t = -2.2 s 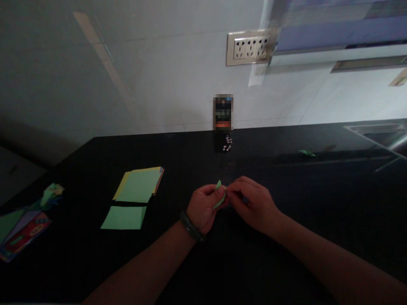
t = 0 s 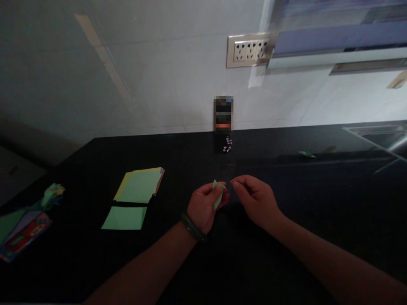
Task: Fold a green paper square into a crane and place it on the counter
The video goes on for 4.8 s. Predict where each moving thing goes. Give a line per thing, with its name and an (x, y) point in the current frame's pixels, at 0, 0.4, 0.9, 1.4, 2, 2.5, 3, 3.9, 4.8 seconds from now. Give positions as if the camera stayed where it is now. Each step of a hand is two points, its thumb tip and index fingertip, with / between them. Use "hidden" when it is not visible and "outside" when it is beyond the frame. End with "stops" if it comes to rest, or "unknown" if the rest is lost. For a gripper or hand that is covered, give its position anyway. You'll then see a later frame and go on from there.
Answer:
green paper crane: (219, 195) (225, 192) (228, 191) (229, 194) (231, 197) (232, 200) (230, 190) (228, 187) (229, 187)
left hand: (224, 184)/(224, 184) (231, 191)/(230, 181) (229, 192)/(230, 194) (230, 192)/(226, 186) (235, 197)/(228, 202) (233, 197)/(229, 206) (228, 191)/(229, 199) (225, 187)/(225, 194) (224, 187)/(226, 194)
right hand: (235, 184)/(231, 188) (231, 188)/(228, 193) (231, 181)/(232, 191) (229, 193)/(227, 192) (231, 193)/(232, 191) (231, 201)/(235, 206) (234, 191)/(234, 197) (233, 188)/(234, 193) (234, 187)/(235, 192)

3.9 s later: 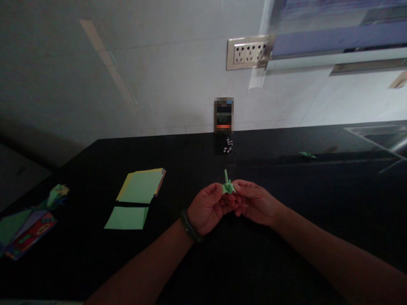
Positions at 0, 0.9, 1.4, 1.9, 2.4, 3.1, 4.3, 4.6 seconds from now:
left hand: (225, 187)/(226, 194) (225, 187)/(227, 194) (224, 188)/(226, 194) (221, 190)/(223, 195) (223, 193)/(223, 197) (219, 187)/(217, 191) (220, 183)/(218, 187) (224, 188)/(222, 191)
right hand: (233, 188)/(234, 193) (235, 187)/(235, 192) (235, 187)/(235, 192) (240, 185)/(239, 191) (242, 187)/(243, 193) (242, 182)/(245, 190) (235, 184)/(234, 180) (232, 186)/(231, 179)

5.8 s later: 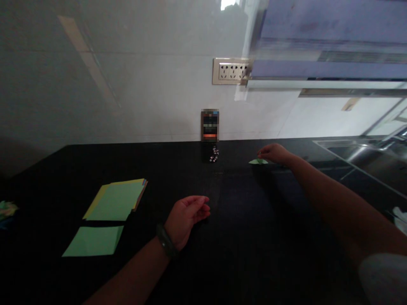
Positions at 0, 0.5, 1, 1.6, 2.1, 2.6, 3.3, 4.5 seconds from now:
green paper square: (116, 202) (116, 202) (116, 202) (116, 202) (115, 202) (131, 187) (214, 205) (213, 208)
left hand: (205, 198)/(208, 201) (205, 197)/(208, 200) (208, 200)/(210, 203) (131, 201)/(120, 196) (125, 213)/(118, 212) (129, 192)/(132, 198) (210, 222)/(211, 224) (197, 215)/(207, 215)
right hand: (259, 157)/(258, 156) (260, 156)/(257, 156) (263, 142)/(263, 146) (230, 203)/(228, 204) (231, 204)/(228, 204) (231, 201)/(229, 204) (229, 219)/(221, 216) (236, 219)/(222, 218)

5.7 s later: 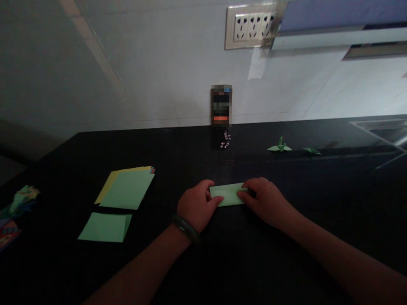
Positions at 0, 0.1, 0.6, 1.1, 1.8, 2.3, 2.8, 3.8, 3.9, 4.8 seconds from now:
green paper square: (229, 195) (229, 195) (230, 193) (230, 192) (229, 205) (227, 205) (227, 205) (229, 202) stops
left hand: (221, 196)/(215, 186) (221, 197)/(215, 187) (228, 203)/(226, 187) (224, 202)/(225, 191) (228, 203)/(223, 196) (225, 201)/(222, 200) (222, 199)/(221, 200) (226, 201)/(221, 193) (224, 199)/(218, 195) (221, 196)/(215, 199)
right hand: (241, 192)/(243, 195) (241, 194)/(243, 196) (242, 191)/(243, 193) (241, 190)/(241, 186) (236, 202)/(239, 201) (236, 194)/(242, 199) (238, 190)/(240, 197) (237, 191)/(241, 197) stops

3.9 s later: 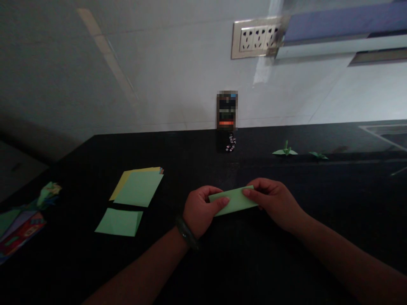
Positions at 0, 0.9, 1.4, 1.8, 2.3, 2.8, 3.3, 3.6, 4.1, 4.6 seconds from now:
green paper square: (233, 201) (233, 200) (232, 199) (232, 211) (238, 204) (236, 201) stops
left hand: (229, 199)/(224, 195) (227, 196)/(221, 199) (226, 196)/(221, 199) (231, 198)/(231, 202) (231, 194)/(233, 200) (231, 191)/(231, 197) (225, 188)/(223, 194) (225, 188)/(224, 195) (227, 191)/(227, 198) (228, 190)/(228, 196)
right hand: (243, 190)/(246, 196) (243, 189)/(247, 195) (245, 189)/(246, 195) (241, 198)/(242, 203) (236, 200)/(239, 199) (236, 203)/(237, 204) (236, 201)/(244, 209) (238, 196)/(241, 202) (241, 192)/(244, 200) (241, 189)/(249, 201)

